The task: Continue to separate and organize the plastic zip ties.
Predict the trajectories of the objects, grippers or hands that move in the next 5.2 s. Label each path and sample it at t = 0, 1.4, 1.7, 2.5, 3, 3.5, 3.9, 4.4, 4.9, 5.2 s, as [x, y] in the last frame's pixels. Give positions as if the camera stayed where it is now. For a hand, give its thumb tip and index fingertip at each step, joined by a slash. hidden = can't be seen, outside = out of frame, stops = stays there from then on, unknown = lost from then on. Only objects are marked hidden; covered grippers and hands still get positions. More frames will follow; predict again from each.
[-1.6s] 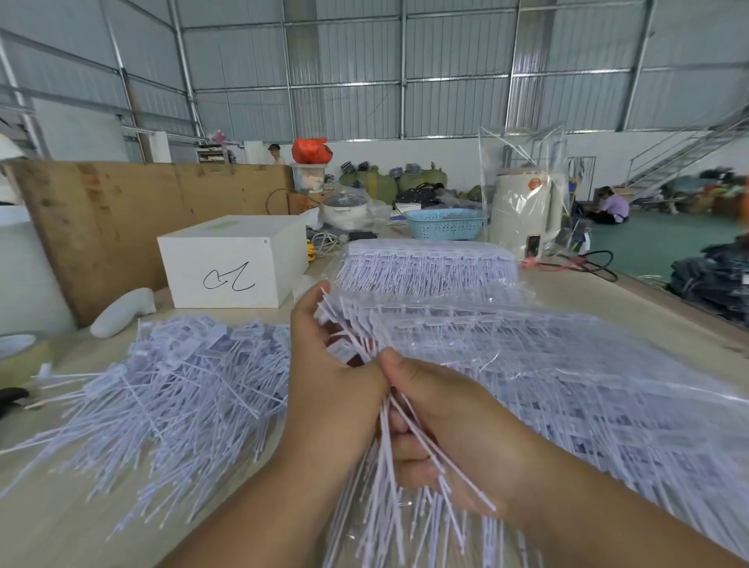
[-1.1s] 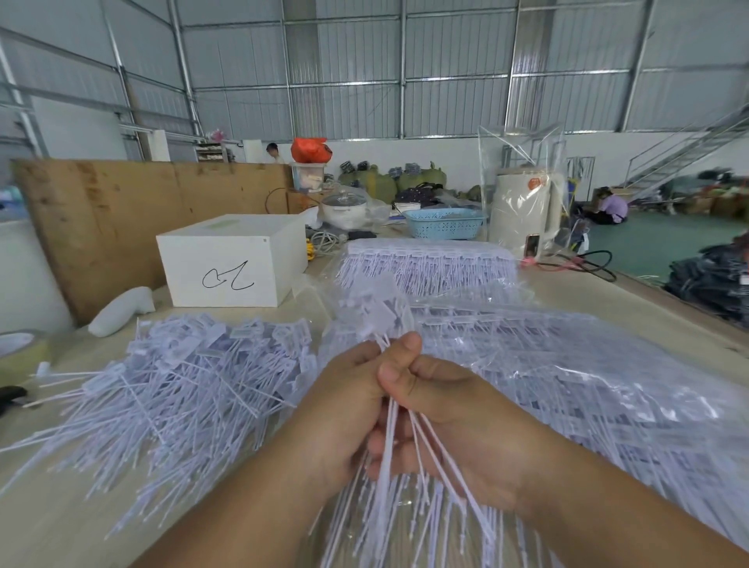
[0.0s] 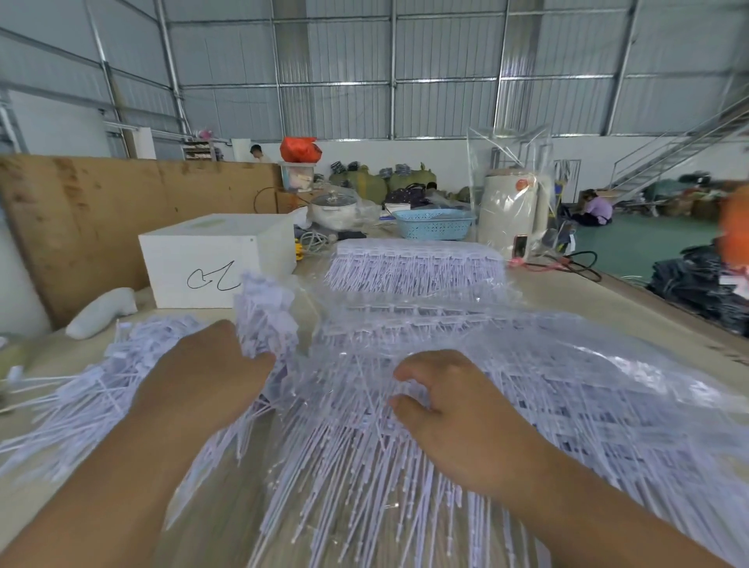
strip of white tag zip ties: hidden hidden hidden [394, 357] [396, 347] [412, 365] [399, 328] [407, 327] [395, 341] [401, 308]
clear plastic sheet: [544, 363] [538, 357] [536, 351] [535, 338] [534, 339] [542, 329] [556, 334] [558, 310] [549, 293] [562, 296]
left hand: [267, 345]/[235, 354] [370, 366]/[353, 390] [364, 372]/[355, 393] [387, 370]/[394, 368] [364, 325]/[387, 377] [410, 351]/[412, 369] [365, 315]/[360, 326] [385, 344]/[403, 320] [413, 359]/[422, 343] [370, 310]/[376, 307]
right hand: [389, 385]/[386, 363] [402, 387]/[405, 390] [391, 392]/[408, 403] [399, 369]/[390, 336] [404, 348]/[425, 373] [397, 372]/[411, 375] [429, 354]/[434, 350] [418, 319]/[422, 298] [367, 377]/[373, 288] [429, 324]/[427, 290]

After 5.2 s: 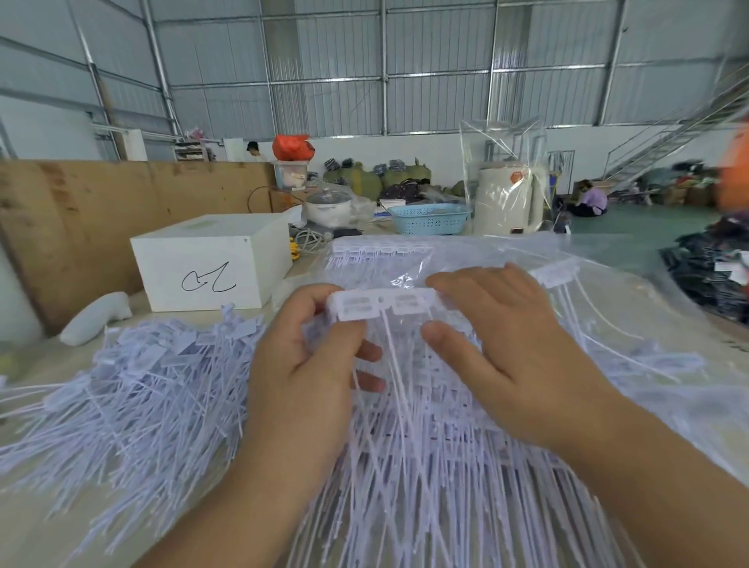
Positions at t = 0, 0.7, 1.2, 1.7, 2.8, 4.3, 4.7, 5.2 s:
strip of white tag zip ties: [398, 305] [391, 289] [378, 284] [348, 298] [370, 361] [345, 359] [361, 358] [421, 334]
strip of white tag zip ties: hidden hidden hidden hidden hidden [382, 391] [375, 392] [367, 393]
clear plastic sheet: [562, 287] [619, 328] [605, 316] [590, 303] [557, 313] [541, 328] stops
left hand: [366, 307]/[373, 304] [343, 326]/[338, 310] [314, 287]/[307, 323] [266, 301]/[251, 302] [361, 340]/[360, 325] [333, 325]/[351, 323] [356, 367]/[377, 346] [419, 378]/[432, 389]
right hand: [427, 320]/[425, 285] [442, 300]/[439, 276] [413, 281]/[427, 290] [378, 299]/[439, 314] [463, 374]/[421, 292] [395, 322]/[399, 362] [364, 364]/[372, 404] [431, 305]/[423, 330]

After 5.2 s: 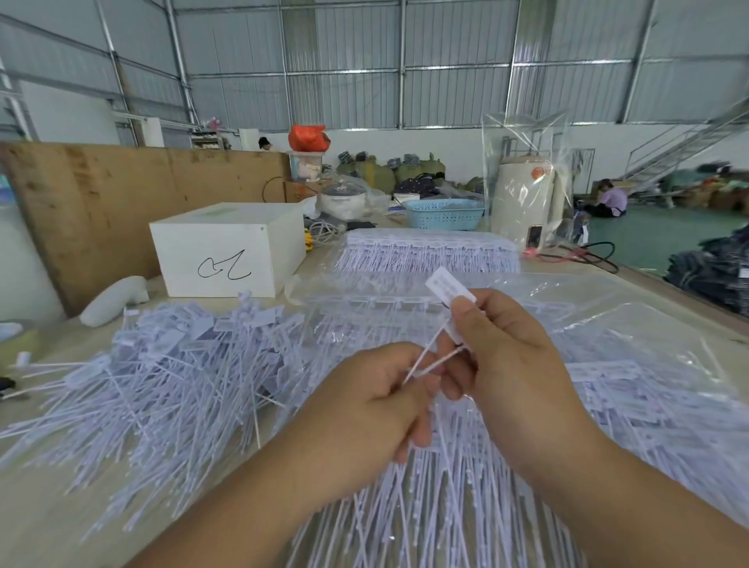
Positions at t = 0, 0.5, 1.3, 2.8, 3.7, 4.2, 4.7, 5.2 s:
strip of white tag zip ties: [442, 328] [265, 320] hidden hidden hidden hidden hidden hidden
strip of white tag zip ties: [386, 385] [378, 386] [419, 383] [417, 314] [400, 365] [411, 381] [410, 335] [431, 385]
left hand: [439, 373]/[453, 384] [246, 323]/[245, 324] [413, 388]/[412, 375] [342, 309]/[364, 327] [395, 326]/[413, 363] [392, 355]/[418, 371] [383, 321]/[410, 326] [424, 353]/[430, 384]
right hand: [454, 299]/[445, 324] [376, 395]/[372, 376] [401, 389]/[415, 406] [425, 314]/[430, 348] [406, 364]/[408, 333] [414, 393]/[446, 411] [416, 334]/[438, 369] [400, 395]/[412, 361]

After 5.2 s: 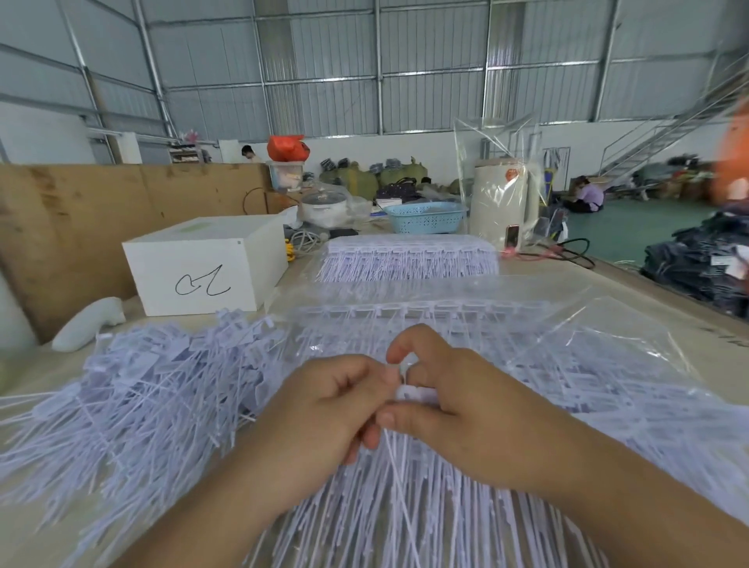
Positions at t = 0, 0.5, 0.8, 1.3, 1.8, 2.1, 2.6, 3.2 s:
strip of white tag zip ties: [404, 395] [379, 343] [387, 360] [376, 373] [329, 339] [390, 374] [382, 375] [375, 371]
left hand: [396, 364]/[405, 394] [350, 325]/[375, 326] [359, 334]/[389, 343] [362, 348]/[377, 344] [316, 327]/[323, 324] [377, 355]/[397, 341] [364, 369]/[386, 362] [398, 365]/[417, 372]
right hand: [375, 407]/[385, 372] [390, 341]/[428, 376] [375, 378]/[386, 361] [377, 398]/[390, 374] [440, 287]/[464, 346] [368, 387]/[372, 311] [372, 397]/[349, 383] [367, 384]/[353, 379]

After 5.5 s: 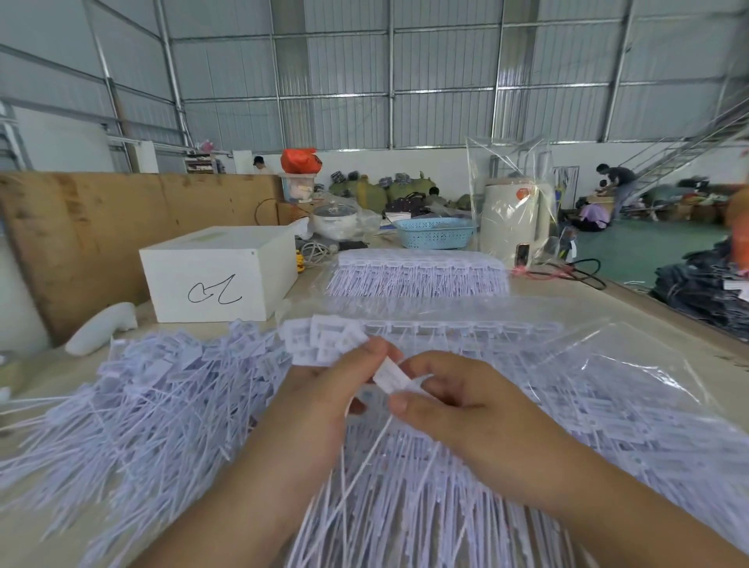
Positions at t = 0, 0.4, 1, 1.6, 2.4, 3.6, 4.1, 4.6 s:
strip of white tag zip ties: [345, 351] [342, 362] [356, 359] [345, 362] [362, 364] [352, 359] [368, 366] [370, 381]
left hand: [398, 339]/[412, 350] [386, 361]/[365, 408] [385, 336]/[407, 391] [402, 351]/[380, 402] [433, 375]/[432, 410] [404, 352]/[409, 409] [449, 458]/[463, 403] unknown
right hand: [387, 395]/[385, 393] [386, 402]/[425, 440] [373, 407]/[379, 366] [383, 401]/[414, 458] [374, 405]/[377, 355] [388, 364]/[385, 373] [397, 372]/[389, 307] [352, 404]/[336, 346]

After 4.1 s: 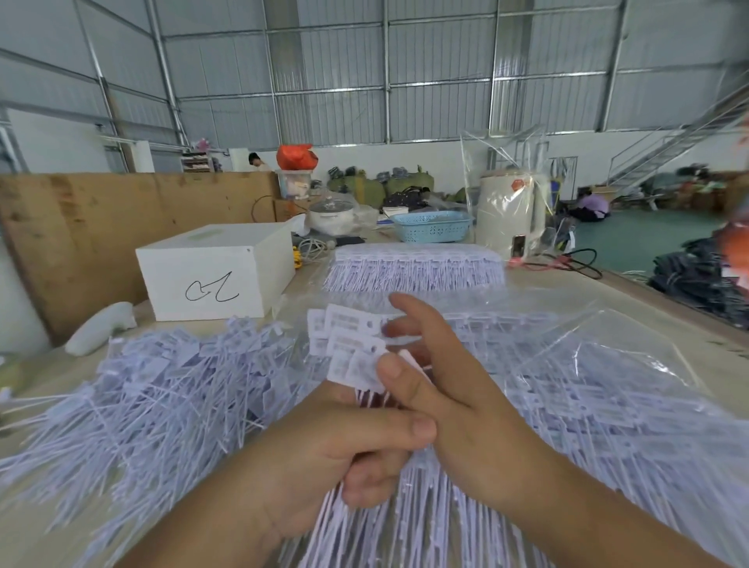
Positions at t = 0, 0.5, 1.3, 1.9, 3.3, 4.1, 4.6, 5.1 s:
strip of white tag zip ties: [357, 357] [359, 373] [248, 263] [282, 335] hidden hidden hidden hidden
strip of white tag zip ties: hidden hidden hidden hidden [397, 382] [413, 349] [407, 370] [410, 400]
right hand: [383, 362]/[377, 299] [342, 395]/[325, 339] [369, 404]/[376, 421] [424, 386]/[416, 395] [391, 397]/[400, 358] [428, 362]/[422, 354] [426, 380]/[414, 385] [409, 406]/[422, 420]

